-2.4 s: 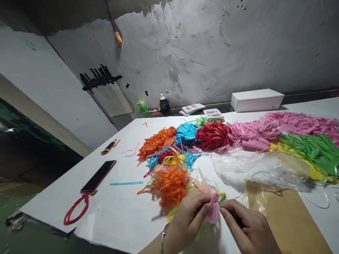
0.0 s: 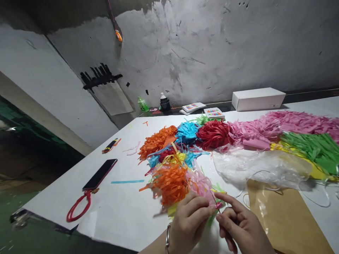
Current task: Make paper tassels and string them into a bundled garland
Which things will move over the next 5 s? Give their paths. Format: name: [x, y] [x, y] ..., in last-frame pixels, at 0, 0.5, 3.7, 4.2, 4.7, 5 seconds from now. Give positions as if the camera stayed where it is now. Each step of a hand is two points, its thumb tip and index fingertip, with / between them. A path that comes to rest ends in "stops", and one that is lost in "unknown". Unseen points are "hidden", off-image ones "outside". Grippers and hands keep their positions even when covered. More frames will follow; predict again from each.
pink paper tassel: [203, 188] [204, 185] [280, 191] stops
red paper tassel: [166, 153] [166, 153] hidden hidden [177, 163] [214, 145]
light blue paper tassel: [190, 158] [190, 158] hidden hidden [184, 183] [186, 171]
yellow paper tassel: [176, 159] [176, 159] hidden hidden hidden [179, 167]
orange paper tassel: [171, 183] [171, 183] hidden hidden [171, 202] [171, 197]
white string: [261, 176] [261, 177] [202, 192] [199, 195] [202, 183] [217, 181]
left hand: [212, 216]/[217, 214] [217, 215]/[221, 208] unknown
right hand: [217, 210]/[212, 196] [219, 207]/[214, 209] [194, 169]/[195, 175] [188, 167]/[188, 173] [201, 155]/[198, 159] [230, 152]/[228, 151]

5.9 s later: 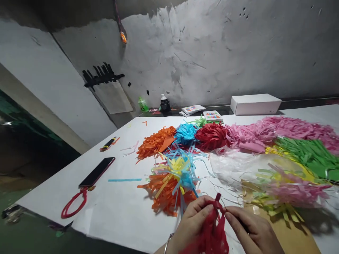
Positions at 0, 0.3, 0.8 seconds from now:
left hand: [214, 206]/[217, 208] [215, 207]/[217, 214] [216, 211]/[218, 218]

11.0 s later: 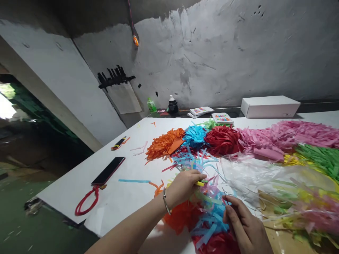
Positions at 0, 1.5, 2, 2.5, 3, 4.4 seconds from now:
yellow paper tassel: [195, 185] [176, 206] [177, 208] [179, 210] [216, 239] [205, 245]
light green paper tassel: [197, 195] [202, 193] [205, 195] [209, 203] [211, 193] [211, 193]
thin metal needle: [226, 196] hidden hidden [274, 195] hidden hidden
white string: [249, 205] hidden [258, 214] [247, 199] [271, 218] [263, 217]
left hand: [194, 184]/[207, 179] [212, 213]/[214, 219] [217, 220]/[217, 228] [222, 228]/[225, 219] [231, 210]/[229, 215] [226, 211]/[219, 218]

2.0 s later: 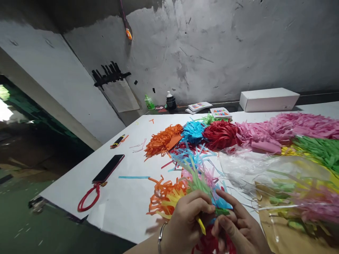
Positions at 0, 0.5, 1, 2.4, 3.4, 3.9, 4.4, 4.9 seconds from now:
yellow paper tassel: [174, 201] [177, 203] [212, 229] [201, 234] [191, 227] [202, 235] [203, 235] [203, 231]
light green paper tassel: [201, 188] [206, 195] [208, 186] stops
white string: [253, 205] [242, 191] [265, 208] [258, 207] [258, 208] [261, 211] [261, 209] [274, 211]
left hand: [213, 211]/[212, 219] [218, 219]/[222, 210] [226, 202]/[225, 207] [221, 203]/[216, 209] [219, 205]/[214, 214] [225, 204]/[219, 211] [227, 205]/[220, 217] [230, 202]/[228, 210]
right hand: [222, 212]/[214, 194] [258, 194]/[253, 198] [235, 207]/[229, 208] [231, 215]/[226, 223] [230, 217]/[213, 199] [226, 209]/[215, 206] [227, 212]/[227, 226] [230, 195]/[226, 201]

